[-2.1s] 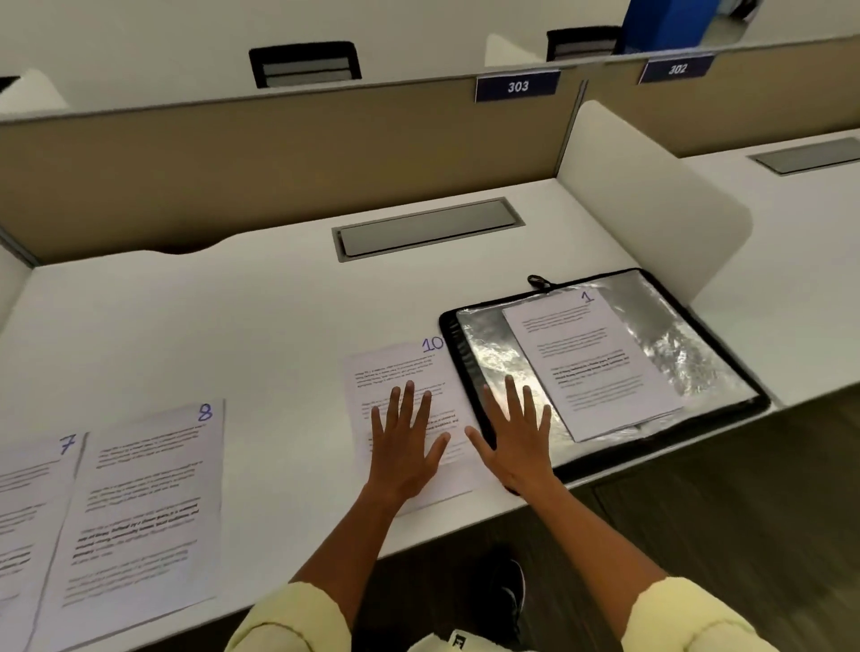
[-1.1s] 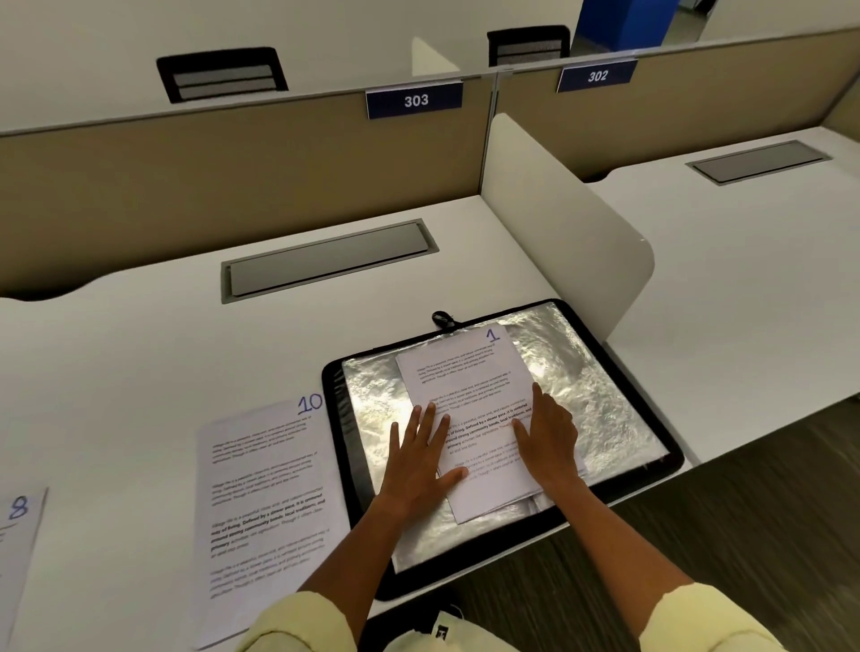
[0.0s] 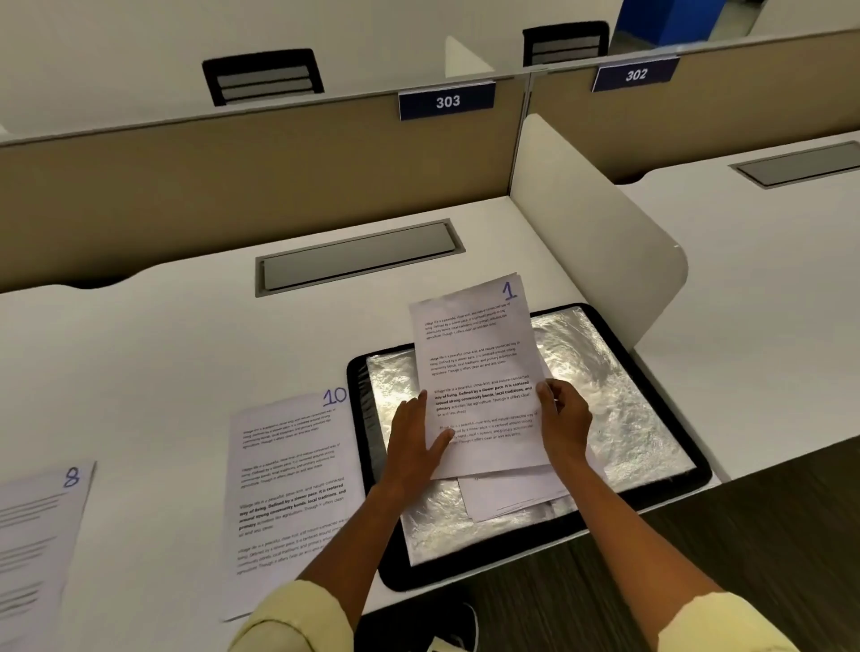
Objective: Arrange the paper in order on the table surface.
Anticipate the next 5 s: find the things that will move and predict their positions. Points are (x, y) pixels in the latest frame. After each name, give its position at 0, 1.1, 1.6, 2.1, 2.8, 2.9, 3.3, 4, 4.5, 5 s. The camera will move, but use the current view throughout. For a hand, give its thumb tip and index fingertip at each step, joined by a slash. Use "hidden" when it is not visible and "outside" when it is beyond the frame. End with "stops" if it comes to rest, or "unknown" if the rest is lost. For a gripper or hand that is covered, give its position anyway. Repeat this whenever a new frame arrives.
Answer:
printed sheet numbered 1: (480, 376) (199, 457) (71, 479) outside outside outside outside outside stops
left hand: (451, 429)/(422, 393) (130, 525)/(129, 532) outside outside outside outside outside outside outside outside
right hand: (542, 387)/(539, 388) (249, 472)/(258, 457) (118, 517)/(135, 497) (39, 463)/(55, 453) outside/(3, 405) outside outside outside outside outside/(21, 429)

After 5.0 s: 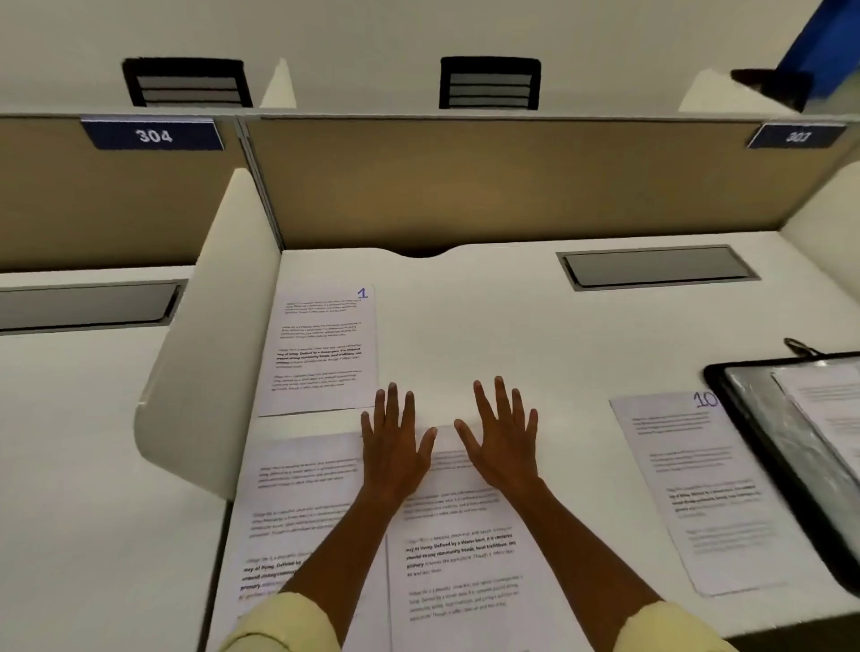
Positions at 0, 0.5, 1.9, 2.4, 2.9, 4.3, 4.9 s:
printed sheet numbered 6: (833, 410) (833, 410) (833, 410) (833, 410) (852, 446) outside outside
left hand: (431, 427)/(406, 398) (597, 524)/(554, 465) outside/(847, 461) outside/(858, 438) outside outside/(843, 425) (852, 417)/(846, 420)
right hand: (461, 421)/(483, 381) (642, 533)/(660, 478) outside outside outside outside outside

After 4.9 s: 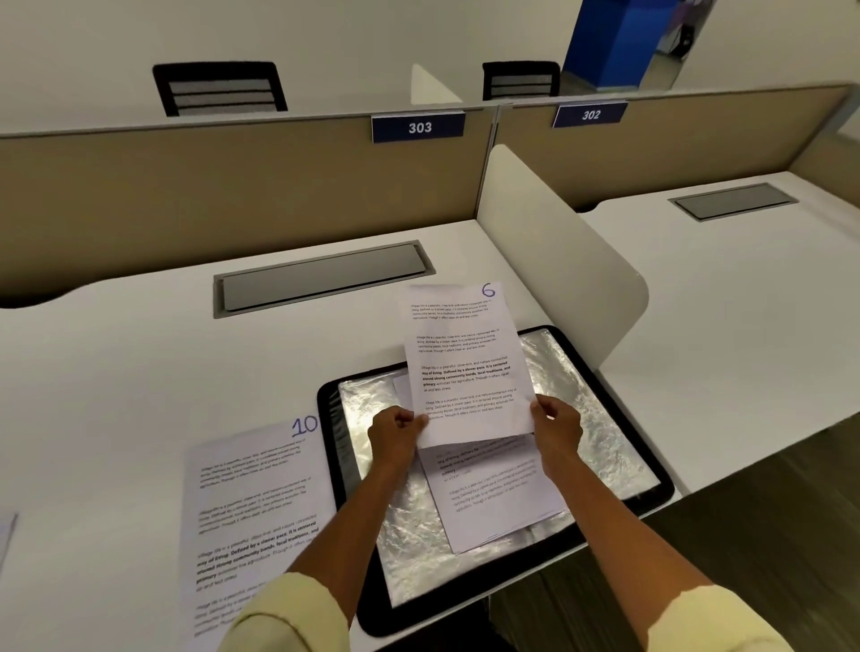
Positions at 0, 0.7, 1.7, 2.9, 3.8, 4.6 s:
printed sheet numbered 6: (469, 363) (474, 284) stops
printed sheet numbered 5: (486, 481) (486, 481) (486, 481) (486, 481) (486, 481) (476, 443)
left hand: (427, 419)/(417, 424) (443, 327)/(441, 330) (458, 320)/(446, 315) (455, 413)/(427, 392) (460, 503)/(428, 461) (456, 494)/(428, 453)
right hand: (537, 407)/(530, 402) (536, 310)/(531, 307) (530, 311)/(530, 301) (527, 384)/(526, 377) (534, 465)/(546, 439) (559, 452)/(553, 455)

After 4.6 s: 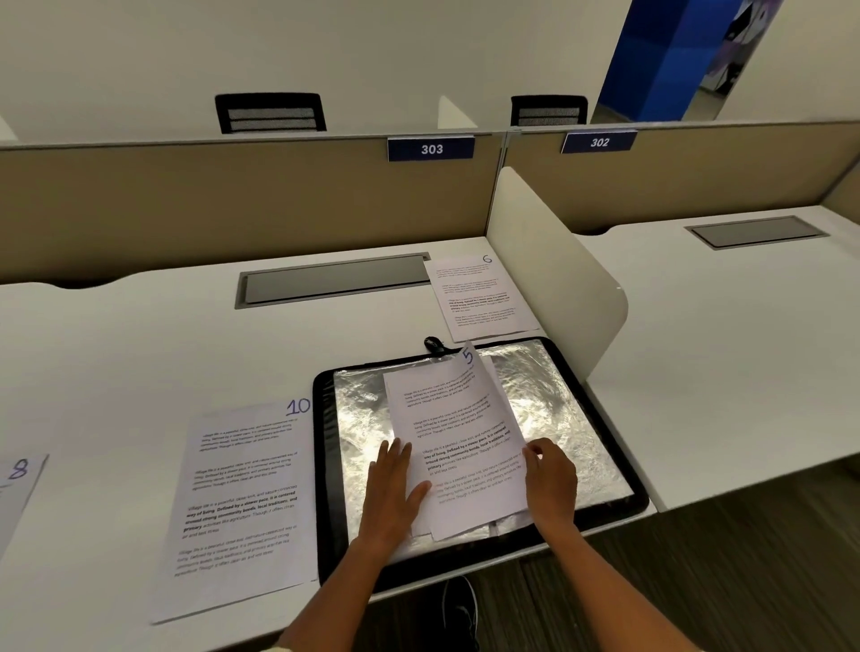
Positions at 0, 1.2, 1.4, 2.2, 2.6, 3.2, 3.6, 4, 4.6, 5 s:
printed sheet numbered 5: (458, 441) (400, 356) (396, 335) (389, 314) (389, 310) stops
left hand: (426, 480)/(405, 440) (355, 394)/(354, 391) (351, 365)/(351, 366) (353, 331)/(343, 330) (349, 332)/(337, 333) (367, 378)/(363, 376) (385, 443)/(379, 438) (405, 483)/(398, 476) (422, 506)/(404, 491) (435, 504)/(416, 497)
right hand: (530, 450)/(523, 453) (457, 366)/(457, 358) (447, 344)/(450, 335) (435, 322)/(437, 318) (437, 317)/(442, 312) (463, 352)/(465, 349) (490, 408)/(492, 401) (507, 457)/(517, 443) (515, 475)/(521, 464) (525, 466)/(529, 468)

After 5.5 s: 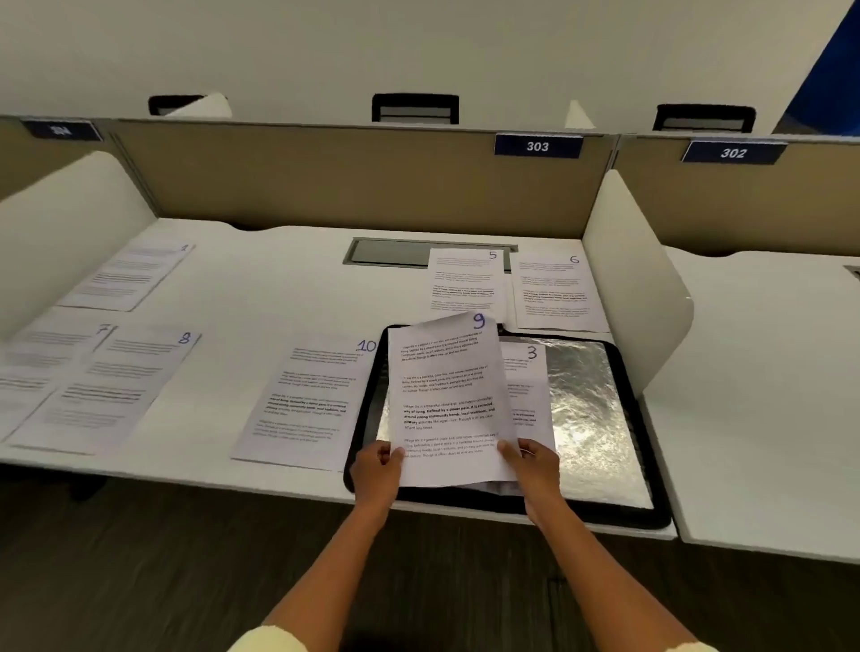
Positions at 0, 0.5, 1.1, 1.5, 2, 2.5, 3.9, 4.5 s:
printed sheet numbered 9: (450, 401) (361, 394) (261, 393) (227, 395) (218, 397) (213, 395) stops
left hand: (399, 449)/(400, 453) (296, 439)/(299, 442) (177, 417)/(177, 424) (145, 412)/(138, 425) (137, 418)/(128, 430) (130, 414)/(125, 426) (395, 427)/(387, 385) (453, 449)/(443, 409)
right hand: (497, 447)/(502, 446) (404, 429)/(411, 422) (285, 425)/(288, 424) (249, 422)/(247, 421) (240, 423)/(246, 425) (243, 418)/(249, 424) (432, 417)/(471, 391) (518, 440)/(547, 415)

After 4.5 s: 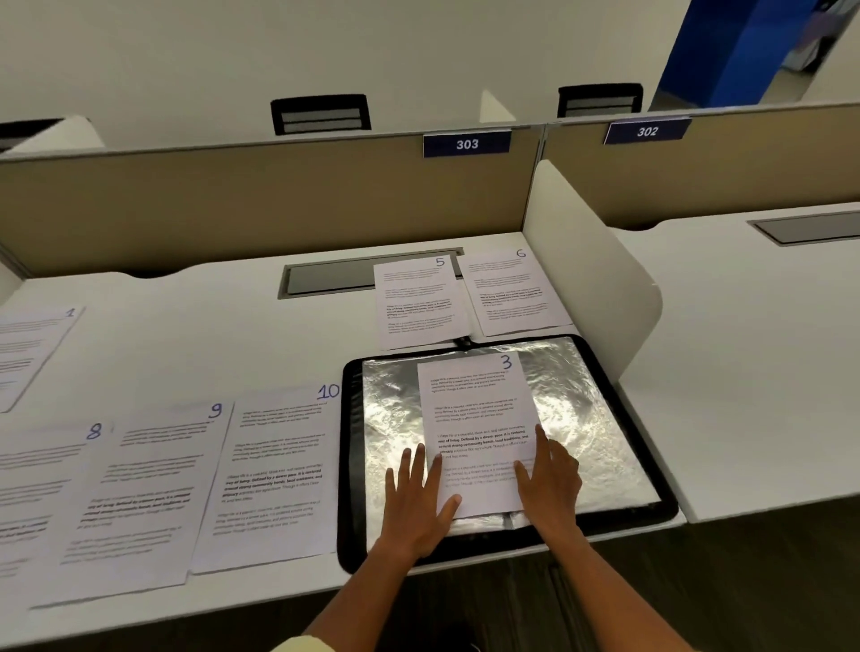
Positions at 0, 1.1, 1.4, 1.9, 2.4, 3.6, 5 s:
printed sheet numbered 3: (478, 433) (485, 436) (485, 430) (494, 394) (459, 388) (249, 346) (213, 333)
left hand: (455, 493)/(433, 449) (463, 485)/(441, 443) (459, 483)/(437, 441) (443, 432)/(415, 414) (408, 432)/(407, 446) (181, 387)/(186, 386) (160, 365)/(150, 370)
right hand: (518, 463)/(541, 428) (555, 456)/(548, 455) (557, 451)/(552, 449) (559, 429)/(556, 429) (524, 417)/(516, 423) (291, 380)/(292, 378) (245, 354)/(254, 358)

